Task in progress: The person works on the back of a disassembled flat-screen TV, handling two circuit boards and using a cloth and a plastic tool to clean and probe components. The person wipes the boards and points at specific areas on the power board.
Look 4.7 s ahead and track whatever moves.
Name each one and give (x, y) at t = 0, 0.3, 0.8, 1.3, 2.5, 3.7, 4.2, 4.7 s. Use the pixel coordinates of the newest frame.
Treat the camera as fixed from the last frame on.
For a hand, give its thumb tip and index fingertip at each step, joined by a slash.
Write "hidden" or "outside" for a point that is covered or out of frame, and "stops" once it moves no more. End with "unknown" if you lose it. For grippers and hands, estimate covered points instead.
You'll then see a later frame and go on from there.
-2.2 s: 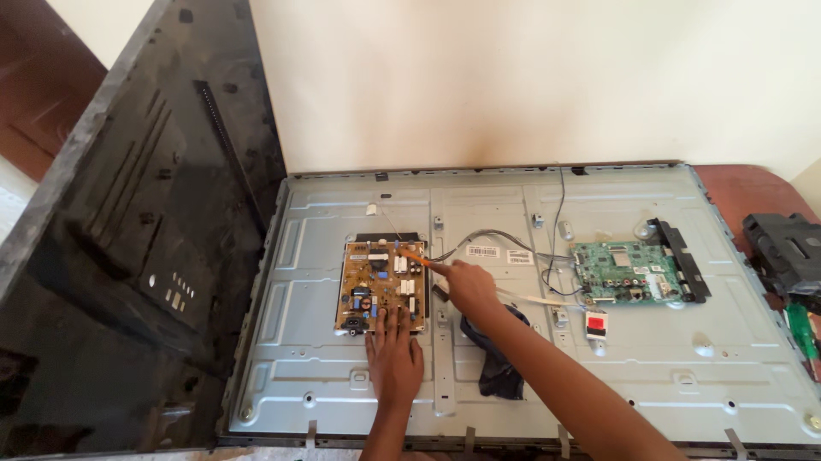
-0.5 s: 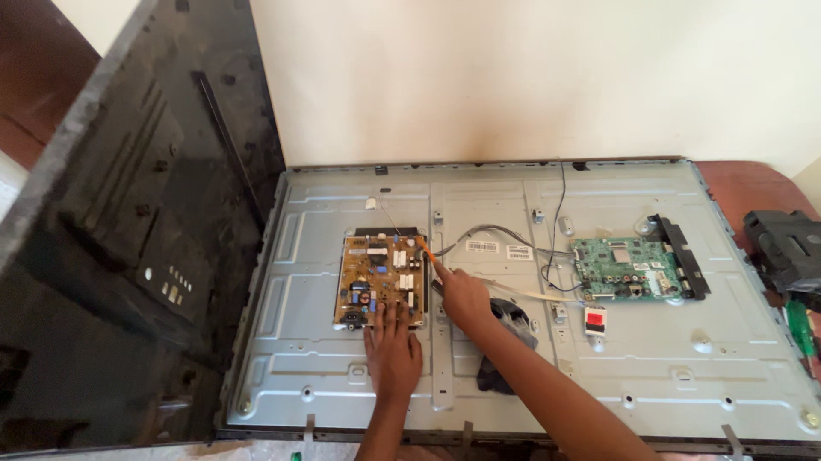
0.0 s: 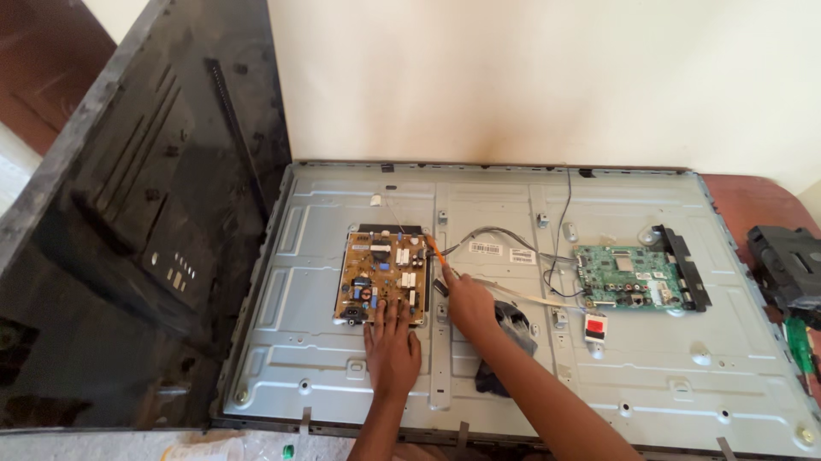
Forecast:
orange plastic toothbrush: (440, 257) (437, 251) (418, 263) (415, 264) (432, 290) (426, 331) (435, 327) (409, 307)
left hand: (410, 334)/(404, 301) (411, 335)/(403, 302) (410, 335)/(404, 303) (409, 337)/(402, 303) (413, 333)/(405, 299) (397, 331)/(375, 302) stops
right hand: (457, 297)/(445, 266) (454, 283)/(440, 255) (436, 298)/(424, 270) (427, 298)/(420, 270) (456, 328)/(440, 297) (468, 354)/(436, 333) (472, 354)/(449, 331) (445, 330)/(419, 307)

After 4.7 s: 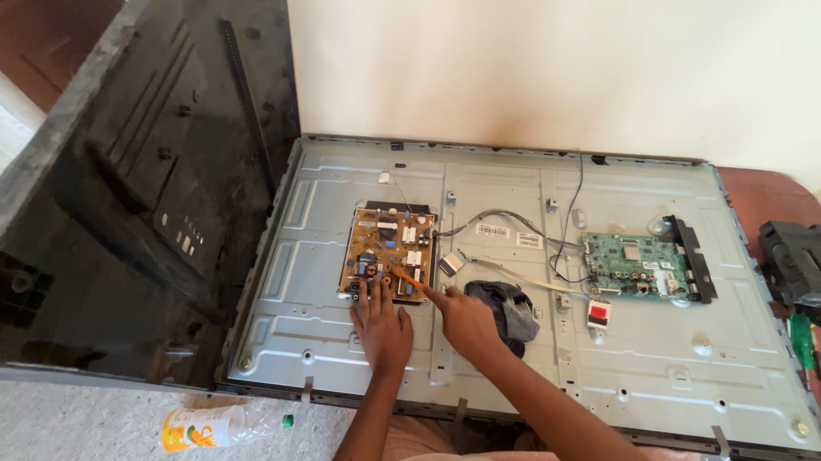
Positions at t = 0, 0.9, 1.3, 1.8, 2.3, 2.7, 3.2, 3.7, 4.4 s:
orange plastic toothbrush: (416, 284) (392, 260) (402, 264) (384, 261) (385, 274) (389, 292) (382, 281) (380, 283) (372, 292)
left hand: (401, 309)/(383, 279) (400, 309)/(382, 279) (400, 309)/(383, 279) (375, 305)/(341, 283) stops
right hand: (451, 309)/(426, 285) (419, 291)/(401, 259) (431, 293)/(409, 266) (410, 279)/(386, 259) (417, 299)/(393, 275) (426, 324)/(400, 294) (422, 300)/(392, 284) (416, 297)/(390, 284) (413, 310)/(383, 293)

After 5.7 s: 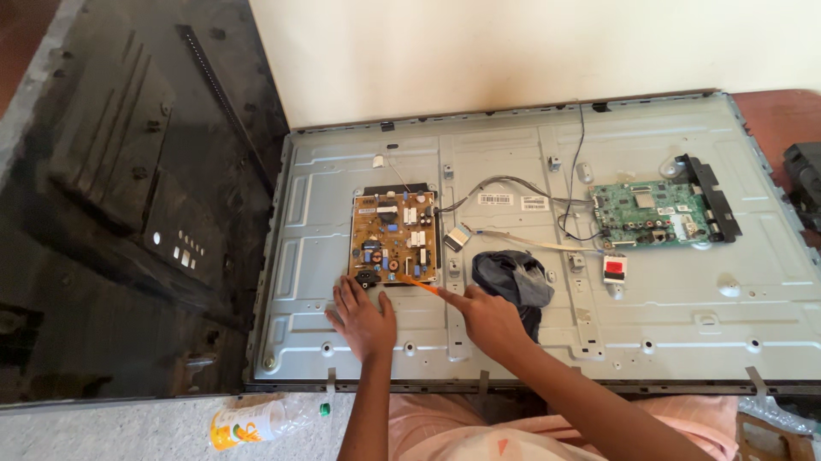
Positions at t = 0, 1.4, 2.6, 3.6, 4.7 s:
orange plastic toothbrush: (425, 287) (388, 262) (375, 271) (374, 272) (388, 225)
right hand: (471, 312)/(437, 289) (424, 283)/(397, 261) (413, 284)/(381, 265) (405, 280)/(377, 272) (405, 241)/(386, 221)

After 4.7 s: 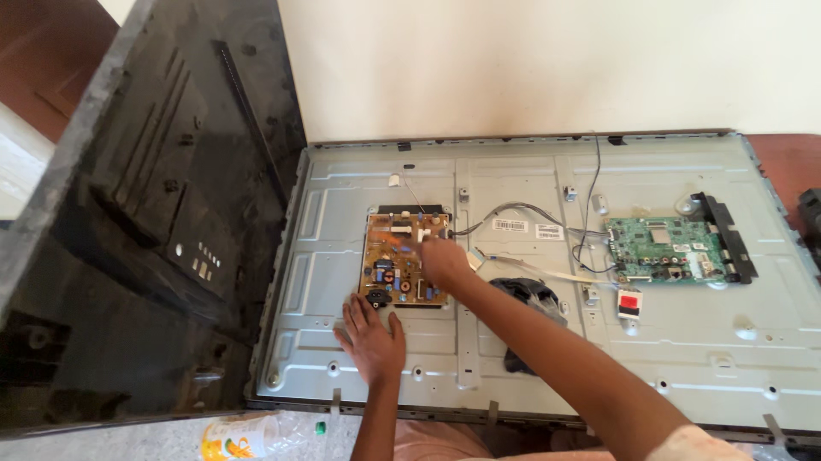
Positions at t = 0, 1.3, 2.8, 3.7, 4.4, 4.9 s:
orange plastic toothbrush: (404, 245) (413, 233) (396, 255) (403, 255) (430, 227) (450, 233)
right hand: (420, 262)/(402, 241) (437, 247)/(423, 238) (423, 271)/(400, 252) (425, 274)/(409, 258) (462, 247)/(440, 229) (484, 250)/(458, 233)

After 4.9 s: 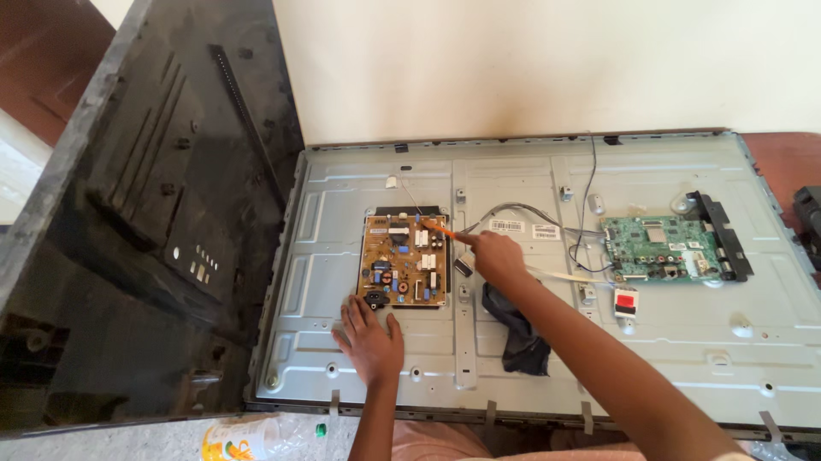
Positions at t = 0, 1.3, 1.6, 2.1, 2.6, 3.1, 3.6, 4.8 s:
orange plastic toothbrush: (448, 233) (458, 234) (457, 243) (457, 283) (458, 293) (456, 284) (454, 283) (444, 285)
right hand: (482, 251)/(455, 234) (476, 263)/(464, 238) (479, 272)/(464, 245) (480, 319)/(468, 293) (481, 324)/(468, 298) (479, 315)/(463, 287) (476, 314)/(461, 288) (465, 312)/(452, 288)

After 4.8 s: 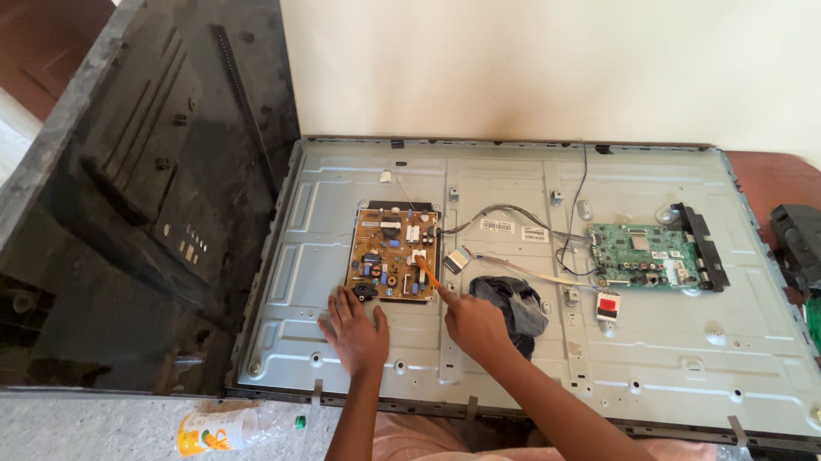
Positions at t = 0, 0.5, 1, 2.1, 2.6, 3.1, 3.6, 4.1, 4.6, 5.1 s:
orange plastic toothbrush: (434, 280) (433, 280) (433, 276) (416, 285) (411, 283) (415, 287) (416, 293) (382, 292) (379, 278) (394, 241)
right hand: (453, 309)/(441, 285) (453, 310)/(441, 283) (453, 310)/(441, 283) (436, 307)/(424, 284) (434, 303)/(419, 284) (434, 310)/(422, 290) (436, 313)/(422, 292) (424, 305)/(398, 290) (409, 292)/(384, 277) (430, 263)/(402, 243)

